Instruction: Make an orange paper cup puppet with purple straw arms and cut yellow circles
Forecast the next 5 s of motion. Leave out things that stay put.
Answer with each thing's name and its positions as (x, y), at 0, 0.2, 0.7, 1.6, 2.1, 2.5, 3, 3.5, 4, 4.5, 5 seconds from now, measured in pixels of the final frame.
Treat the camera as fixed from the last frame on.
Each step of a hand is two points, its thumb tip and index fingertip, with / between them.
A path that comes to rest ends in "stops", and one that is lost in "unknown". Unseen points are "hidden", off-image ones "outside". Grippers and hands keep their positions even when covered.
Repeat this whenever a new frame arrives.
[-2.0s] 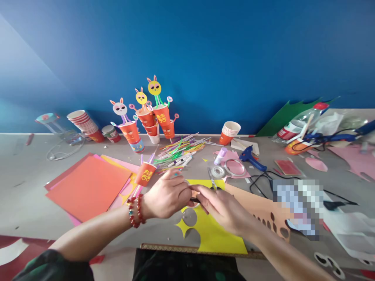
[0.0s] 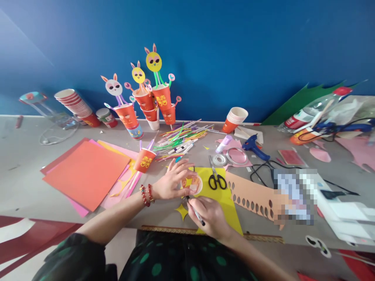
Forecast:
pen with black grip: (196, 212) (194, 212) (195, 214) (216, 200) (210, 208) (229, 192) (206, 164) (204, 164) (217, 179) (210, 163) (190, 153)
right hand: (192, 204)/(191, 210) (192, 204)/(190, 213) (194, 205)/(193, 217) (208, 194)/(208, 200) (204, 201)/(205, 210) (215, 186)/(216, 193) (199, 168)/(200, 170) (198, 169)/(198, 170) (209, 181)/(209, 184) (201, 165)/(201, 165) (186, 156)/(188, 161)

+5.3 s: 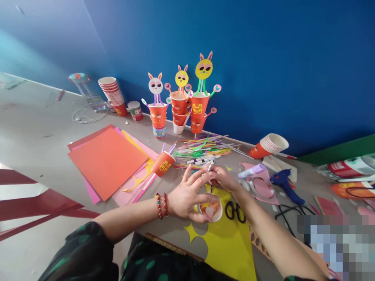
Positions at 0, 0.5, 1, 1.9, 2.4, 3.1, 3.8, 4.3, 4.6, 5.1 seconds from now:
small white tub of paper pieces: (211, 208) (211, 209) (211, 209) (210, 209) (211, 209) (211, 207) (209, 206) (209, 206) (209, 206) (214, 178)
pen with black grip: (210, 169) hidden hidden (222, 183) (236, 198) (214, 246) (191, 240) (221, 253) (259, 245) (231, 237)
left hand: (210, 225)/(218, 200) (211, 227)/(218, 200) (210, 227)/(217, 200) (209, 224)/(218, 200) (210, 222)/(217, 200) (210, 221)/(215, 199) (208, 218)/(214, 199) (208, 218)/(215, 199) (208, 225)/(216, 199) (219, 188)/(221, 168)
right hand: (205, 172)/(204, 174) (196, 181)/(198, 184) unknown

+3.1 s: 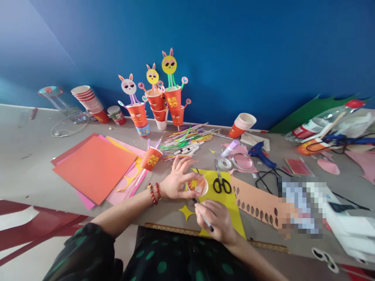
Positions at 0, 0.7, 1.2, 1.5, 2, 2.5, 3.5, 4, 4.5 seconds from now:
small white tub of paper pieces: (198, 186) (197, 186) (197, 186) (197, 185) (196, 160) (210, 156) stops
pen with black grip: (203, 215) (185, 218) (210, 219) (238, 203) (218, 205) (232, 208) (230, 172) (229, 181) (234, 183)
left hand: (198, 197)/(202, 179) (197, 195)/(201, 178) (197, 195)/(201, 178) (198, 201)/(202, 178) (201, 167)/(201, 150) (214, 164)/(215, 148) (197, 176)/(202, 176) (196, 167)/(198, 167) (198, 167)/(199, 167)
right hand: (199, 213)/(191, 211) (184, 206)/(181, 204) (204, 213)/(200, 216) (229, 199)/(223, 192) (215, 205)/(207, 196) (228, 203)/(220, 195) (228, 173)/(224, 167) (227, 178)/(223, 177) (229, 180)/(225, 181)

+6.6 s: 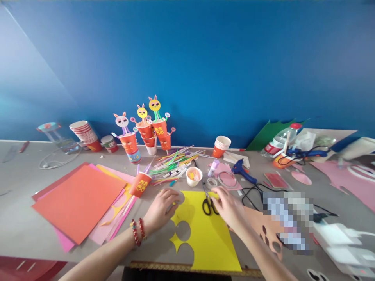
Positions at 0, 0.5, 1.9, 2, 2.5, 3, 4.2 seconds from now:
yellow paper sheet with circle cutouts: (205, 233) (205, 232) (194, 180) (192, 181) (173, 184) (153, 164) (165, 182)
black-handled scissors: (209, 202) (209, 204) (234, 203) (233, 198) (217, 183) (215, 208) (206, 193)
left hand: (177, 205)/(184, 202) (188, 199)/(186, 193) unknown
right hand: (214, 196)/(210, 191) (215, 208)/(214, 203) (217, 205)/(217, 197) (214, 197)/(219, 188) (203, 177)/(211, 173) (203, 201)/(208, 197) (198, 196)/(200, 195)

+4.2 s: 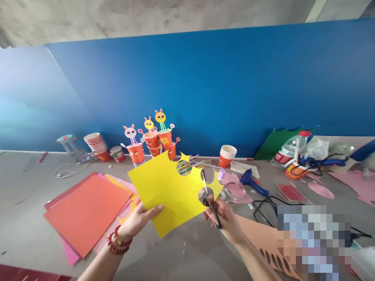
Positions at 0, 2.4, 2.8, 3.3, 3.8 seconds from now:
yellow paper sheet with circle cutouts: (170, 191) hidden hidden (169, 206) (168, 204)
right hand: (204, 208)/(206, 207) (201, 212)/(199, 212) (204, 216)/(202, 211) (204, 214)/(206, 213) (205, 218)/(209, 217)

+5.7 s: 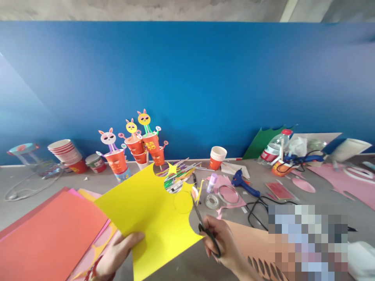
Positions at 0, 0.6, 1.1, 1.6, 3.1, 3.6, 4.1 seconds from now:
yellow paper sheet with circle cutouts: (154, 217) (151, 218) (147, 217) (145, 219) hidden (148, 200) (148, 198)
black-handled scissors: (202, 222) (201, 225) (202, 228) (203, 235) (200, 231) (201, 236) (202, 236)
left hand: (142, 231)/(148, 226) (139, 231)/(144, 222) (135, 229)/(142, 215) (131, 233)/(140, 217) unknown
right hand: (198, 234)/(211, 236) (195, 235)/(207, 237) (196, 235)/(210, 239) (196, 241)/(211, 251) (189, 238)/(207, 247) (193, 242)/(202, 251) (194, 243)/(204, 252)

